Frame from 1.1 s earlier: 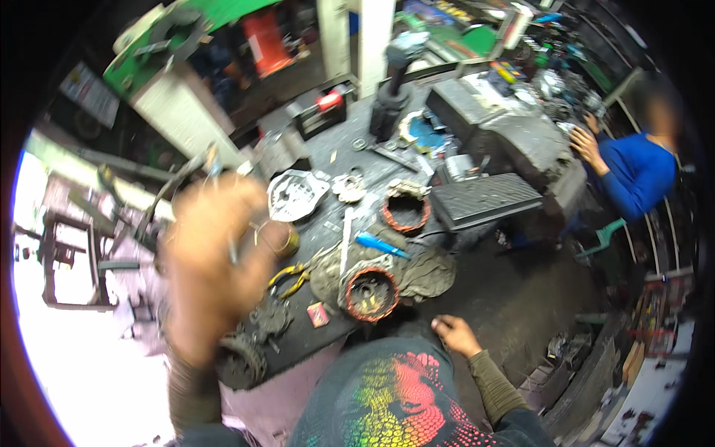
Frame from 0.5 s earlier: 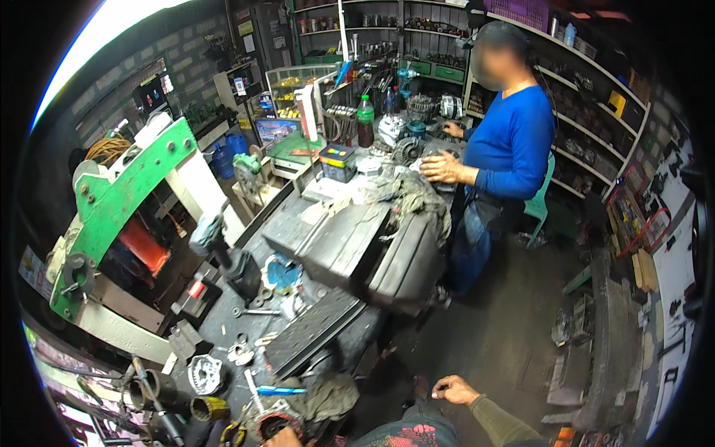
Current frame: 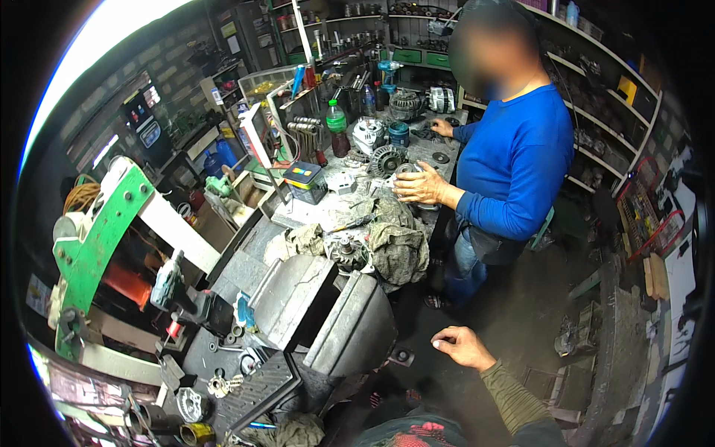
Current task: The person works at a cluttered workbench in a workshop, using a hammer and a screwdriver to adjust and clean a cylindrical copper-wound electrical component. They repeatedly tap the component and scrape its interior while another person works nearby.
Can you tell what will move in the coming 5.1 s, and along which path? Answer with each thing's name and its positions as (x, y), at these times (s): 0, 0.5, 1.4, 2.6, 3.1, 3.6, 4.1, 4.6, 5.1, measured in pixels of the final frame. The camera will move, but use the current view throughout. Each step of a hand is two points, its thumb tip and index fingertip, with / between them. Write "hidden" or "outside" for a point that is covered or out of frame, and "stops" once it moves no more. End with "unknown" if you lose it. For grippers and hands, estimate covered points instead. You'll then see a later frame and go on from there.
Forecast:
alternator housing with copper-wound stator: outside outside outside outside outside outside outside outside (271, 444)
small thin metal tool: hidden hidden hidden hidden hidden hidden outside (272, 441) (310, 432)
left hand: outside outside outside outside outside outside outside outside outside/(268, 446)
right hand: (435, 345)/(434, 341) (375, 202)/(374, 199) (444, 151)/(440, 143) (413, 161)/(417, 159) (427, 167)/(416, 177) (339, 267)/(336, 241) outside (266, 434)/(269, 435) (302, 422)/(297, 418)

